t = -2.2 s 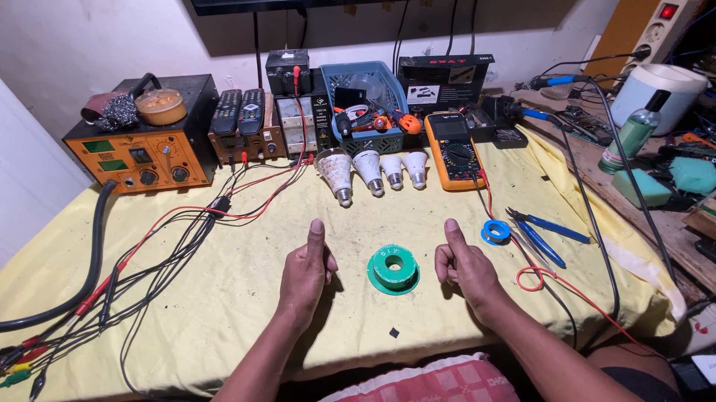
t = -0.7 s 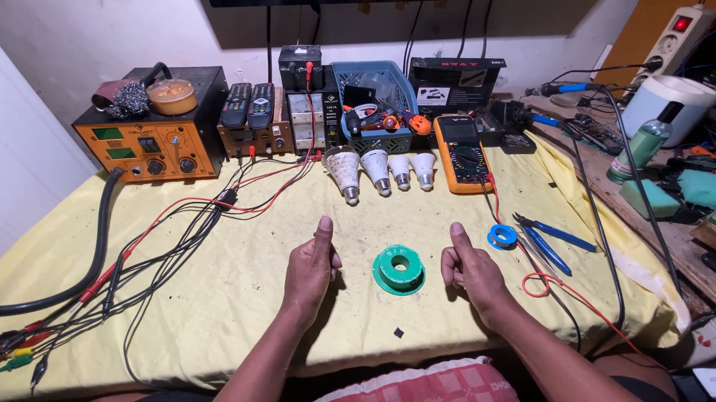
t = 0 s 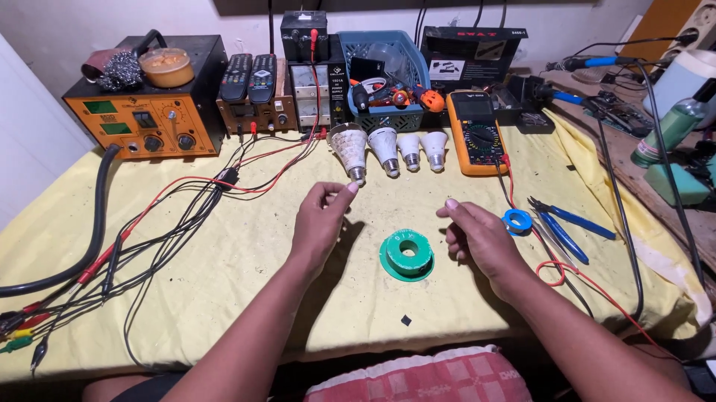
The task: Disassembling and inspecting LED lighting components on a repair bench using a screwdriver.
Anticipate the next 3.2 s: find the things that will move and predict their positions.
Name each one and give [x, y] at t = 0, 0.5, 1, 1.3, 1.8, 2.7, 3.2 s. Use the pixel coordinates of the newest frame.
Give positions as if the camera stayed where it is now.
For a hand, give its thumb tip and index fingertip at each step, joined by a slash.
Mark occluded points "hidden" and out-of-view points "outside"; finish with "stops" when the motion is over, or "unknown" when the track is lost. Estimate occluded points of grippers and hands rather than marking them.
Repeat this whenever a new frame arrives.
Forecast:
pair of small white LED bulbs: [422, 150] [422, 150] [422, 150] [420, 146] [418, 145] [420, 155] [425, 176]
left hand: [356, 186]/[348, 195] [355, 164]/[318, 142] [366, 146]/[326, 117] [372, 152]/[339, 120] [374, 156]/[347, 131] [371, 151]/[336, 127] [369, 159]/[335, 136]
right hand: [446, 203]/[438, 217] [424, 166]/[439, 144] [416, 149]/[434, 123] [408, 149]/[421, 126] [396, 152]/[414, 133] [403, 162]/[415, 142] [408, 182]/[423, 159]

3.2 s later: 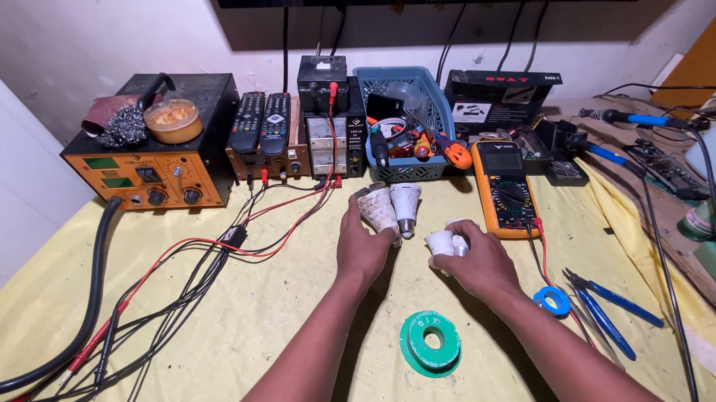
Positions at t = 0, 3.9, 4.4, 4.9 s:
left hand: [388, 231]/[352, 197] [349, 328]/[348, 318] [347, 326]/[350, 320] [353, 322]/[361, 309]

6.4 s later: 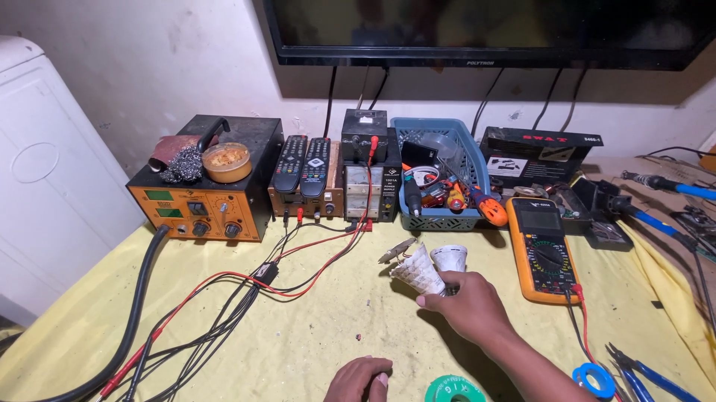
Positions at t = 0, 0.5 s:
large stained white LED bulb: [417, 271] [588, 308]
medium white LED bulb: [450, 264] [628, 301]
right hand: [419, 300]/[433, 280] [567, 343]/[571, 310]

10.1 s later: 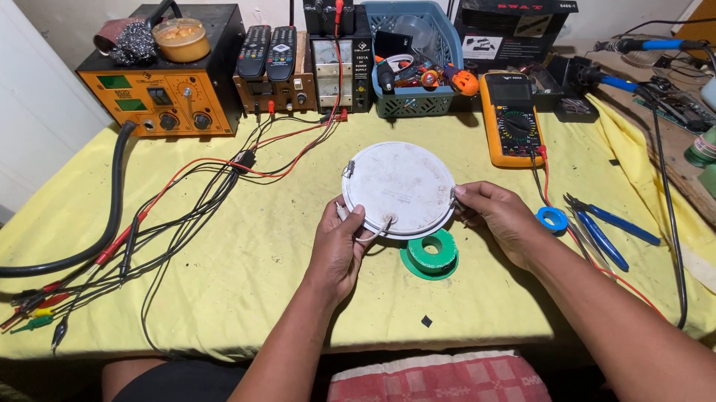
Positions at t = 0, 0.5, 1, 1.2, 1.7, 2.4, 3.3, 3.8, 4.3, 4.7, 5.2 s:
round white LED panel light: [398, 190] [397, 192] [397, 182] [402, 181] [401, 177] [406, 184] [401, 156] [400, 172] [401, 172] [395, 168] [401, 163]
left hand: [361, 206]/[356, 192] [362, 206]/[356, 193] [360, 205]/[354, 189] [361, 208]/[356, 191] [365, 208]/[357, 189] [367, 203]/[361, 188] [315, 189]/[341, 179] [351, 193]/[354, 182] [361, 198]/[360, 187] [353, 196]/[357, 187] [391, 140]/[374, 163]
right hand: [454, 190]/[452, 191] [452, 190]/[457, 193] [450, 186]/[446, 181] [454, 185]/[449, 177] [446, 172]/[449, 173] [465, 211]/[449, 165] [456, 178]/[448, 164] [443, 176]/[439, 208] [454, 180]/[448, 188] [457, 179]/[440, 171] [428, 191]/[436, 162]

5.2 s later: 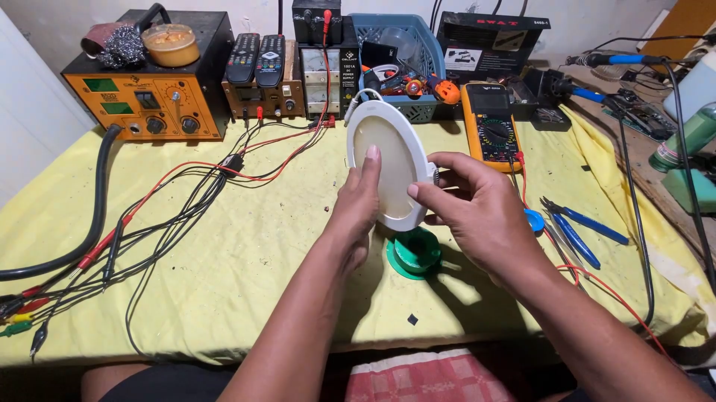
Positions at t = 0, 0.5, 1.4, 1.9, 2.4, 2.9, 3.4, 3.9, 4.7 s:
round white LED panel light: [387, 165] [385, 177] [382, 195] [384, 192] [389, 187] [385, 188] [379, 191] [385, 191] [377, 187]
left hand: [377, 143]/[361, 166] [360, 147]/[368, 158] [353, 179]/[365, 191] [352, 178]/[369, 189] [362, 169]/[376, 179] [354, 172]/[367, 180] [348, 179]/[358, 190] [372, 191]/[376, 193] [359, 208]/[369, 200]
right hand: [412, 191]/[420, 164] [419, 220]/[413, 181] [424, 232]/[409, 197] [432, 220]/[414, 188] [430, 220]/[418, 188] [431, 204]/[421, 185] [425, 196]/[411, 186] [410, 229]/[410, 196] [457, 217]/[448, 212]

